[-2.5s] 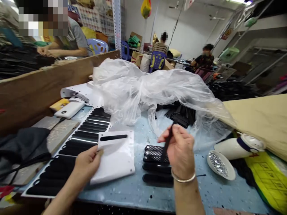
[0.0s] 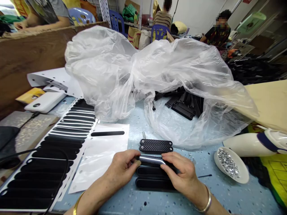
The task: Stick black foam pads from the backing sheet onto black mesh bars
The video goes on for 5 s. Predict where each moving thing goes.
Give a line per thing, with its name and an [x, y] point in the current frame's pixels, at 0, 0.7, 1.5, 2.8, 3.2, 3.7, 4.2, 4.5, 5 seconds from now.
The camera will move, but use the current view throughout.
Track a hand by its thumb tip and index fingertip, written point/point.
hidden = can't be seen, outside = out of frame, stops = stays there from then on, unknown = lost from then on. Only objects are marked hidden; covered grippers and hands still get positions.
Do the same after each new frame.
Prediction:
black foam pad: [151, 159] [151, 159] [152, 158] [157, 158] stops
black mesh bar: [151, 162] [151, 162] [153, 161] [159, 161] [159, 160] stops
thin black pin tool: [205, 176] [205, 176] [205, 176] [198, 170] [181, 166] [174, 165] [181, 166] [185, 167] [192, 167]
left hand: [138, 161]/[142, 159] [139, 160]/[145, 159] [140, 159]/[145, 160] [170, 166]/[177, 168] [170, 165]/[176, 165] [169, 163]/[175, 166] [170, 163]/[174, 170] [168, 162]/[172, 167] [169, 162]/[174, 164]
right hand: [164, 163]/[161, 160] [162, 161]/[160, 159] [165, 163]/[160, 157] [210, 175]/[201, 174] [193, 170]/[186, 174] [186, 172]/[182, 179] [181, 172]/[178, 178] [181, 167]/[176, 172] [193, 168]/[188, 162]

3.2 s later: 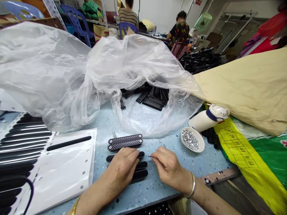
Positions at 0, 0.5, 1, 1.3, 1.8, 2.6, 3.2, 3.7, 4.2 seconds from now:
thin black pin tool: [149, 156] [145, 157] [150, 156] [154, 156] [160, 155] hidden hidden hidden hidden
left hand: [137, 159]/[142, 157] [136, 157]/[142, 158] [136, 157]/[141, 162] [136, 157]/[140, 160] [136, 157]/[142, 157] [117, 161]/[123, 163] stops
right hand: [156, 157]/[151, 162] [152, 160]/[149, 169] [148, 162]/[146, 169] [148, 158]/[146, 164] [160, 155]/[155, 151] [142, 153]/[146, 159] [144, 154]/[149, 161] [145, 155]/[148, 161] [143, 154]/[145, 156]

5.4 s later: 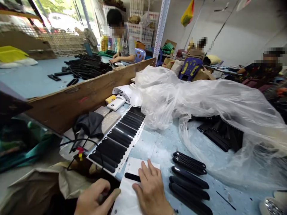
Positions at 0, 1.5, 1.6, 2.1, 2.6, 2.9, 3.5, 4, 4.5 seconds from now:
white backing sheet: [132, 191] [143, 142] [148, 145] stops
black foam pad: [137, 178] [220, 159] [213, 164] [202, 171] [203, 168] [206, 169] [193, 165] [189, 164] [188, 164]
left hand: [120, 190]/[113, 197] [145, 124]/[142, 118] [153, 128]/[147, 121] [196, 161]/[191, 168] [183, 161]/[181, 162] [180, 159]/[178, 161] [176, 159]/[180, 157] stops
right hand: [138, 180]/[138, 170] [224, 163]/[219, 158] [216, 169]/[213, 165] [214, 182]/[209, 174] [214, 177]/[209, 173] [215, 178]/[211, 172] [210, 175]/[206, 170] [204, 172]/[199, 169] [202, 171]/[198, 169]

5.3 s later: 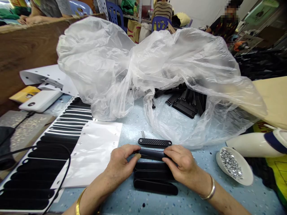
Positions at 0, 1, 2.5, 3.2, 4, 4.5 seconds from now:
right hand: [166, 156]/[162, 156] [166, 156]/[161, 156] [166, 155]/[162, 157] [166, 155]/[162, 156] [167, 156]/[162, 151] [182, 151]/[176, 147]

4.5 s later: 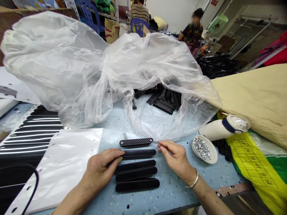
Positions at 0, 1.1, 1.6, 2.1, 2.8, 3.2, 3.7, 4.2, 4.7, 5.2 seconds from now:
full sheet of black pads: [25, 152] [25, 152] [25, 152] [46, 173] [77, 178] [73, 180] [77, 169] [72, 175] [70, 174] [69, 178]

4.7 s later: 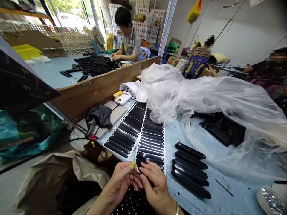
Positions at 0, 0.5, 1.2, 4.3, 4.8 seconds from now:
black foam pad: [191, 159] [191, 159] [191, 159] [191, 159] [188, 154]
black mesh bar: [191, 162] [191, 162] [191, 162] [191, 162] [188, 156]
full sheet of black pads: [152, 140] [151, 142] [152, 144] [148, 126] [148, 126]
black pad with end holes: hidden hidden [150, 178] [195, 174] [203, 158]
left hand: [139, 164]/[140, 173] [140, 166]/[138, 175] [130, 167]/[136, 179] unknown
right hand: [144, 176]/[138, 169] [141, 179]/[138, 171] [167, 181]/[162, 173] [210, 191]/[207, 184] [210, 165]/[206, 163]

